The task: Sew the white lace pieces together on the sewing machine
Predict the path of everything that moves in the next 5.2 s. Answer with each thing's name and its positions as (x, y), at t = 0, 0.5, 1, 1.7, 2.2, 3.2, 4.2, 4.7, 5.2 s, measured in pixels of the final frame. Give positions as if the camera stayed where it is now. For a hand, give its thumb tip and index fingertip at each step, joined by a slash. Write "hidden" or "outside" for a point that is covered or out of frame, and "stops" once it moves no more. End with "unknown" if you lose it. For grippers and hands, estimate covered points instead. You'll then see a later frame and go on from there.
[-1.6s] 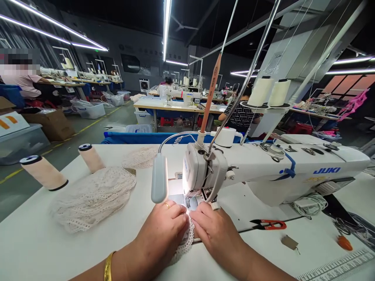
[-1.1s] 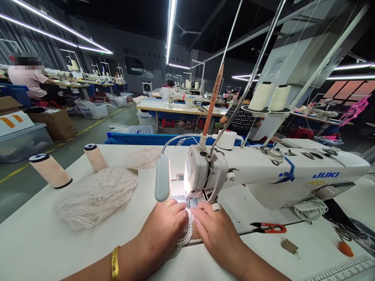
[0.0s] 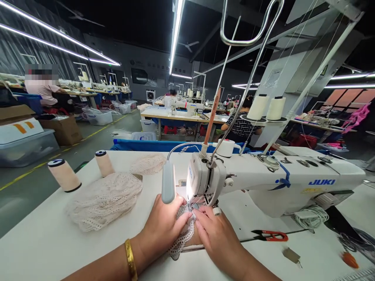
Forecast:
white lace piece: (184, 230) (182, 212) (182, 211) (184, 210) (182, 235) (180, 239) (180, 238) (184, 234) (190, 230)
red and black thread snips: (271, 236) (271, 236) (271, 236) (211, 244) (228, 212) (242, 217) stops
left hand: (187, 211)/(184, 212) (195, 239)/(194, 254) (200, 248)/(204, 267) (195, 228)/(188, 243) (182, 208)/(180, 214) (184, 208)/(182, 215) (184, 208)/(182, 216) (187, 210)/(185, 213) (187, 224)/(190, 229)
right hand: (203, 220)/(193, 219) (196, 219)/(189, 218) (239, 260)/(224, 261) (209, 245)/(209, 249) (225, 216)/(222, 209) (192, 206)/(193, 210) (189, 205)/(190, 206) (189, 204)/(190, 208) unknown

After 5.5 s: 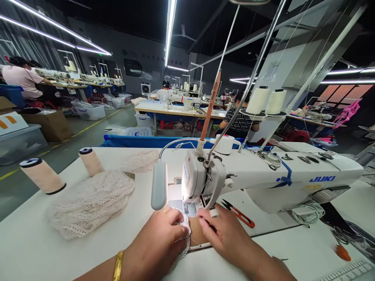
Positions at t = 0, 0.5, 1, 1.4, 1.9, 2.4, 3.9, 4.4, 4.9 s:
white lace piece: (186, 233) (186, 235) (187, 231) (187, 227) (187, 227) (187, 225) (185, 226) (185, 225) (182, 224)
red and black thread snips: (238, 214) (238, 214) (238, 214) (238, 214) (238, 214) (238, 214) (196, 214) (200, 210) (215, 218)
left hand: (181, 234)/(182, 244) (181, 233)/(186, 241) (180, 230)/(189, 231) (183, 226)/(189, 230) (181, 227)/(190, 228) (183, 226)/(189, 229) (181, 225)/(186, 225) (181, 226)/(187, 224) (179, 240)/(181, 244)
right hand: (205, 218)/(198, 218) (202, 228)/(190, 230) (204, 225)/(192, 226) (205, 224)/(192, 222) (205, 224)/(193, 220) (205, 224)/(192, 219) (197, 216)/(200, 224) (205, 212)/(206, 218) (192, 235)/(195, 233)

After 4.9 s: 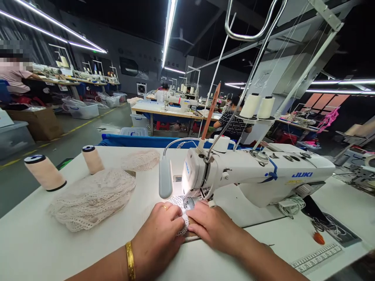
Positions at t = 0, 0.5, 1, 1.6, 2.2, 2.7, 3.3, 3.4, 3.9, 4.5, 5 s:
white lace piece: (182, 217) (183, 209) (182, 210) (182, 211) (180, 207) (179, 205) (179, 201) (179, 201) (180, 199) (189, 228) (197, 215)
red and black thread snips: (217, 202) (238, 199) stops
left hand: (180, 231)/(181, 235) (177, 211)/(182, 213) (180, 210)/(180, 220) (182, 222)/(188, 233) (182, 221)/(189, 231) (181, 220)/(186, 231) (181, 214)/(185, 223) (181, 213)/(186, 221) (182, 210)/(184, 216) (174, 206)/(179, 212) (181, 225)/(186, 227)
right hand: (191, 228)/(194, 226) (193, 207)/(189, 214) (193, 211)/(194, 221) (198, 222)/(190, 225) (199, 223)/(190, 227) (201, 221)/(192, 226) (197, 214)/(189, 216) (197, 213)/(189, 214) (197, 213)/(188, 212) (206, 207)/(210, 213) (214, 208)/(208, 217)

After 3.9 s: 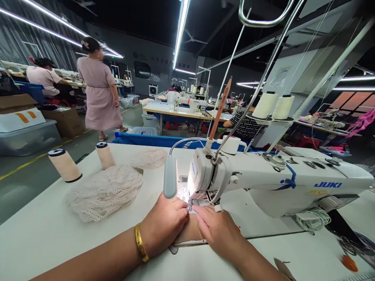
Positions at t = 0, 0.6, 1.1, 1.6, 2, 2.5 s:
white lace piece: (185, 200) (193, 230) (202, 218) (197, 221) (197, 218) (196, 209)
left hand: (186, 211)/(188, 218) (179, 207)/(183, 212) (185, 226)/(190, 229) (189, 226)/(195, 234) (189, 221)/(194, 230) (188, 222)/(192, 233)
right hand: (202, 216)/(193, 214) (212, 210)/(216, 217) (220, 212)/(213, 221) (206, 227)/(194, 229) (210, 222)/(199, 226) (206, 228)/(192, 229)

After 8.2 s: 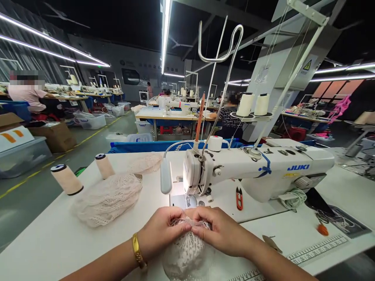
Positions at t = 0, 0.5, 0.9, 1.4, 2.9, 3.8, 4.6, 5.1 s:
white lace piece: (187, 248) (192, 245) (191, 246) (189, 246) (193, 238) (195, 233) (192, 213) (193, 209)
left hand: (192, 226)/(181, 233) (191, 226)/(202, 226) (191, 223)/(192, 226) (190, 223)/(189, 222) (187, 216)/(189, 221) (186, 217)/(188, 220) (183, 223)/(184, 230) (183, 215)/(183, 216)
right hand: (192, 229)/(197, 231) (191, 226)/(191, 223) (193, 222)/(195, 226) (192, 222)/(194, 229) (196, 212)/(190, 219) (200, 207)/(191, 210) (200, 223)/(197, 226) (199, 202)/(196, 206)

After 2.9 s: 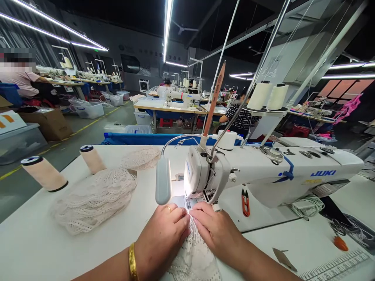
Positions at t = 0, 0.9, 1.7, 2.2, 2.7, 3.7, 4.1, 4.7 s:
white lace piece: (193, 250) (195, 242) (192, 219) (194, 215) (190, 215) (192, 214) (195, 215) (191, 214)
left hand: (187, 222)/(188, 228) (185, 222)/(187, 226) (181, 231)/(183, 240) (182, 221)/(182, 223) (194, 228)/(183, 229) (186, 226)/(189, 238) (193, 212)/(182, 227) (193, 215)/(187, 229)
right hand: (197, 218)/(190, 225) (201, 212)/(192, 214) (202, 232)/(198, 236) (202, 208)/(198, 212) (201, 209)/(199, 217) (200, 221)/(199, 227) (195, 221)/(190, 213) (201, 215)/(195, 223)

